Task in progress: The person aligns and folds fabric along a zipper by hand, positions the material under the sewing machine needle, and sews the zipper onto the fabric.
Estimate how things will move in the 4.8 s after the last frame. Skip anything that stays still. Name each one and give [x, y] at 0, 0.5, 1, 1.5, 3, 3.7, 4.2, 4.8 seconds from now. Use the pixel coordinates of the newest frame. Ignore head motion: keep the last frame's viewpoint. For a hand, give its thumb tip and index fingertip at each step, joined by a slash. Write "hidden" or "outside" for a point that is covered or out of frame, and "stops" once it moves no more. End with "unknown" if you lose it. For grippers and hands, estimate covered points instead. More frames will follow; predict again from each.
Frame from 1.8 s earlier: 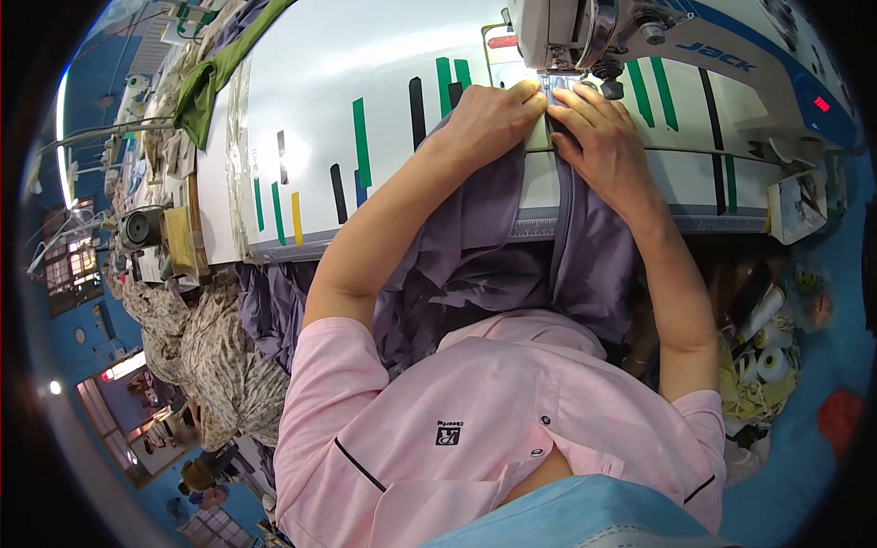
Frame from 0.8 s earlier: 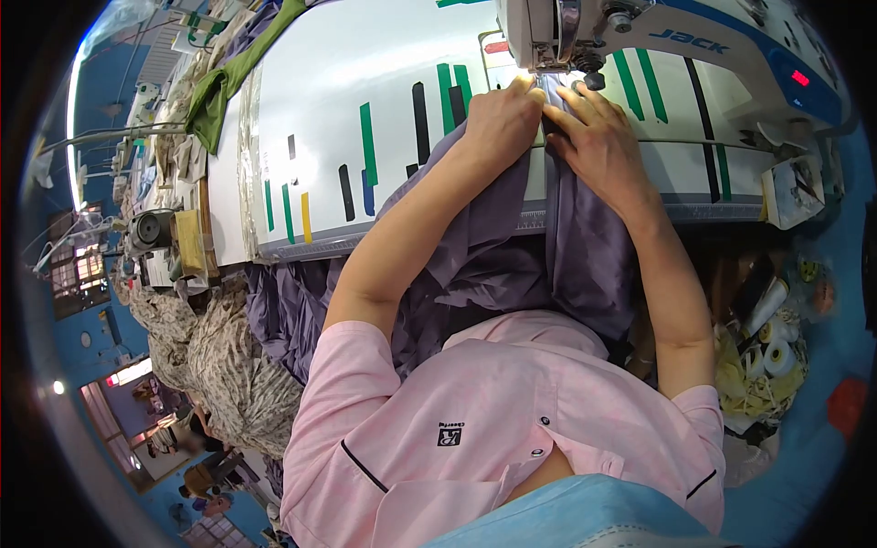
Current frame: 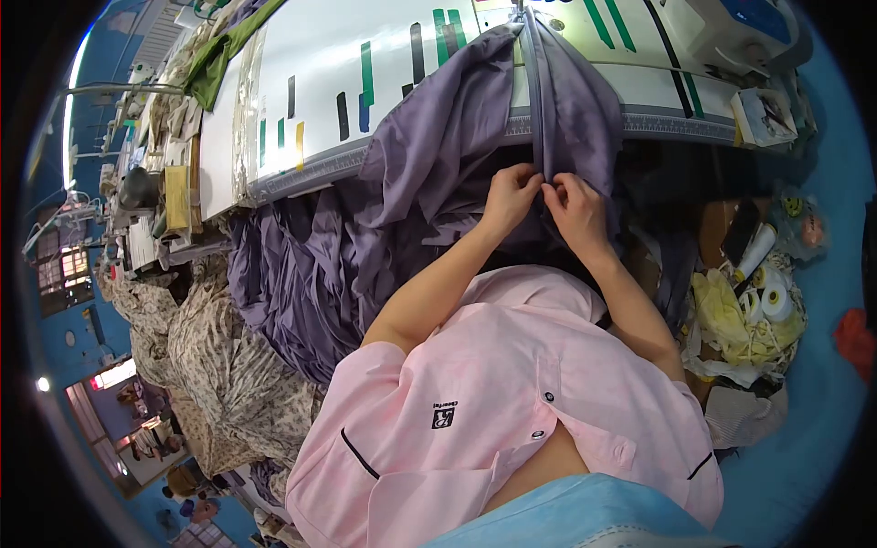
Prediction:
purple garment with zipper: [486, 123] [490, 129] [508, 133] [492, 138] [435, 130] [472, 153] [529, 119] [534, 117]
left hand: [538, 176]/[538, 176] [570, 196]/[580, 188] [569, 221]/[564, 215] [422, 90]/[414, 81] [361, 78]/[362, 61] [393, 64]/[393, 58] [508, 170]/[518, 165] [508, 165]/[513, 158]
right hand: [548, 186]/[558, 183] [627, 167]/[617, 158] [667, 141]/[674, 133] [534, 155]/[534, 131] [383, 51]/[383, 46] [439, 65]/[442, 44] [429, 217]/[414, 198] [537, 201]/[539, 202]

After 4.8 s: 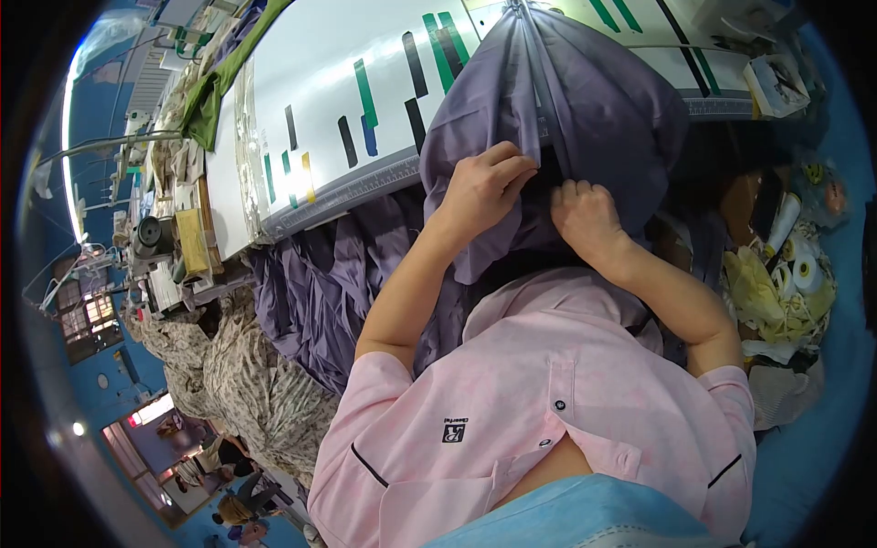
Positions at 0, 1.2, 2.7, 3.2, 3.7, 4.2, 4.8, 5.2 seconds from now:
purple garment with zipper: [548, 116] [545, 120] [539, 113] [535, 101] [536, 116] [535, 112] [521, 100] [531, 108]
left hand: [529, 173]/[534, 166] [552, 195]/[562, 176] [534, 86]/[534, 63] [522, 51]/[522, 31] [532, 69]/[535, 44] [528, 77]/[532, 47] [510, 43]/[517, 20] [484, 90]/[504, 78]
right hand: [562, 204]/[565, 205] [573, 180]/[565, 156] [571, 149]/[571, 144] [566, 102]/[561, 96] [561, 89]/[552, 82] [559, 86]/[553, 80] [541, 61]/[530, 44] [580, 123]/[584, 87]

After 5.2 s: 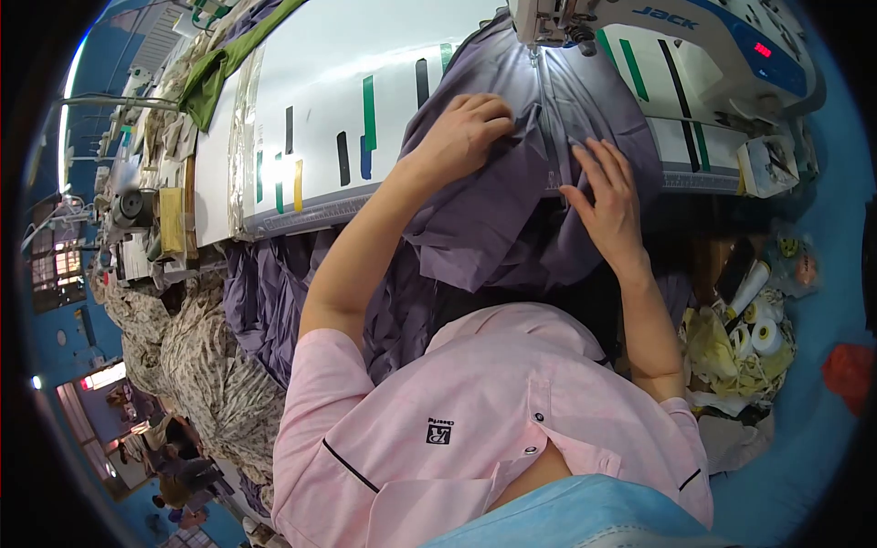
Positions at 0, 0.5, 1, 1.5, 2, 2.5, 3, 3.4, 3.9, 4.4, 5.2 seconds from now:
purple garment with zipper: [528, 162] [527, 160] [545, 162] [543, 158] [546, 160] [545, 165] [549, 168] [546, 172] [543, 172] [543, 172] [557, 178]
left hand: [486, 135]/[508, 127] [557, 217]/[562, 215] [577, 181]/[582, 191] [574, 201]/[579, 201] [594, 245]/[593, 233] [590, 281]/[591, 268] [581, 224]/[585, 232] [583, 235]/[577, 239] [585, 275]/[585, 264] [584, 296]/[589, 283] [471, 183]/[464, 173]
right hand: [570, 184]/[582, 152] [610, 216]/[613, 204] [683, 222]/[678, 208] [700, 180]/[719, 174] [582, 245]/[591, 238] [588, 241]/[594, 243] [599, 239]/[599, 250] [577, 225]/[570, 210] [577, 218]/[572, 208] [578, 279]/[574, 272] [553, 235]/[561, 223]

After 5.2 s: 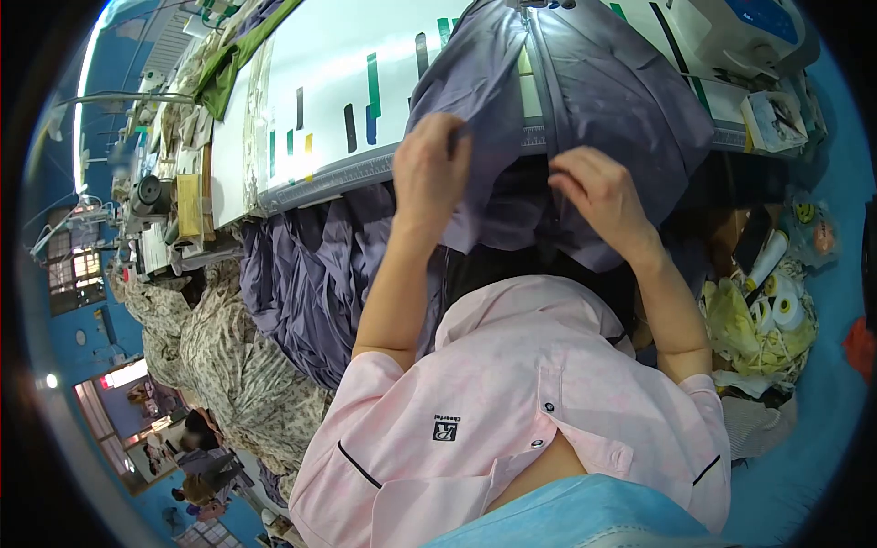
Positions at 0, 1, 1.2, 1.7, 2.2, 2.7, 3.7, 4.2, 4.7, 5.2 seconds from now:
purple garment with zipper: [551, 123] [484, 152] [484, 157] [535, 130] [551, 127] [553, 126] [561, 127] [555, 122] [547, 114] [561, 110]
left hand: [467, 133]/[459, 124] [374, 133]/[380, 123] [390, 122]/[382, 116] [407, 106]/[404, 98] [511, 198]/[516, 185] [511, 189]/[514, 183] [555, 201]/[564, 190] [554, 207]/[564, 195] [554, 207]/[558, 197] [553, 120]/[560, 95]
right hand: [552, 181]/[559, 169] [413, 91]/[411, 87] [415, 97]/[413, 92] [433, 98]/[427, 88] [503, 220]/[499, 214] [555, 207]/[559, 208] [568, 226]/[570, 230] [577, 200]/[573, 189] [565, 174]/[562, 169] [562, 173]/[566, 180]

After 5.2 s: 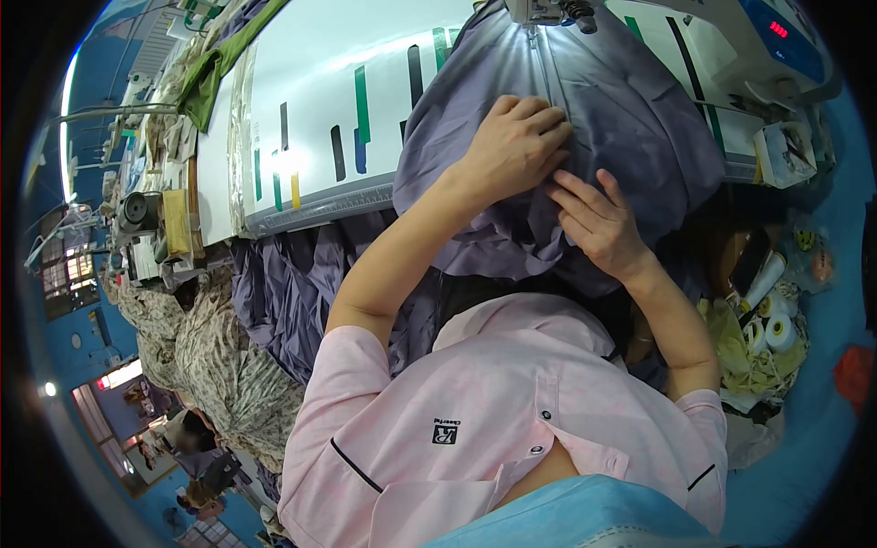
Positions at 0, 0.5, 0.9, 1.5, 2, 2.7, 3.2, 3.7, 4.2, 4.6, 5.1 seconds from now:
purple garment with zipper: [569, 144] [560, 141] [556, 130] [541, 130] [537, 138] [533, 127] [535, 130] [540, 137] [538, 127] [546, 134] [520, 147]
left hand: [559, 153]/[569, 126] [542, 152]/[548, 117] [539, 134]/[544, 99] [531, 92]/[535, 63] [531, 95]/[539, 80] [523, 74]/[532, 56] [535, 101]/[546, 84] [520, 155]/[537, 126] [551, 186]/[555, 162] [474, 124]/[475, 112] [445, 107]/[450, 92]
right hand: [566, 214]/[569, 220] [567, 211]/[572, 212] [568, 192]/[570, 189] [564, 142]/[558, 138] [562, 118]/[550, 108] [553, 88]/[542, 78] [567, 124]/[551, 86] [561, 116]/[579, 98] [588, 140]/[572, 120] [549, 113]/[536, 86] [483, 110]/[477, 84]

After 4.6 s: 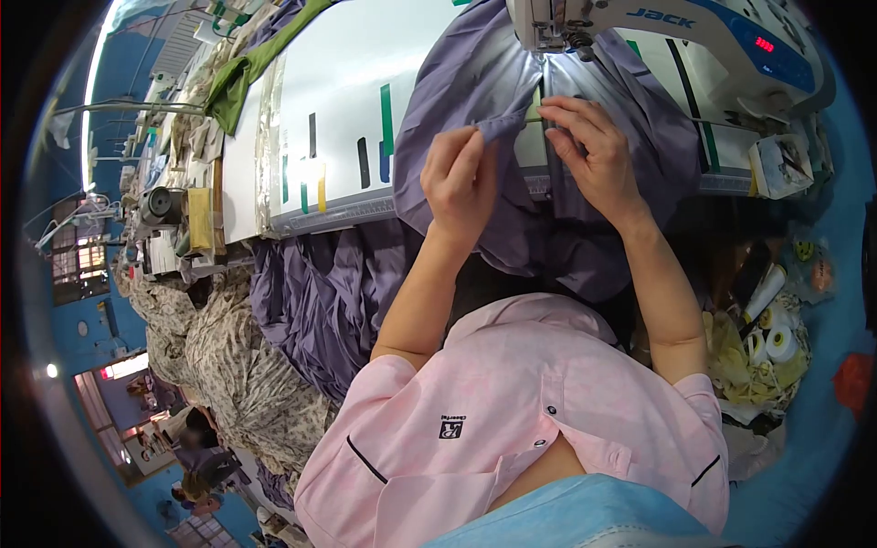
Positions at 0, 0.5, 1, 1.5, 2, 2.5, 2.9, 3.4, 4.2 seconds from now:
purple garment with zipper: [548, 151] [525, 162] [535, 98] [547, 116] [549, 150] [547, 146] [547, 144] [569, 134] [539, 138]
left hand: [487, 142]/[488, 132] [462, 126]/[467, 114] [468, 127]/[467, 121] [457, 127]/[464, 123] [474, 121]/[474, 124] [551, 198]/[552, 191] [554, 198]/[554, 193] [561, 148]/[555, 130] [544, 101]/[545, 83]
right hand: [551, 132]/[540, 109] [494, 130]/[489, 107] [483, 138]/[482, 127] [492, 157]/[478, 136] [568, 151]/[561, 144] [577, 198]/[568, 176] [576, 198]/[569, 183] [576, 195]/[570, 184] [570, 149]/[563, 137]

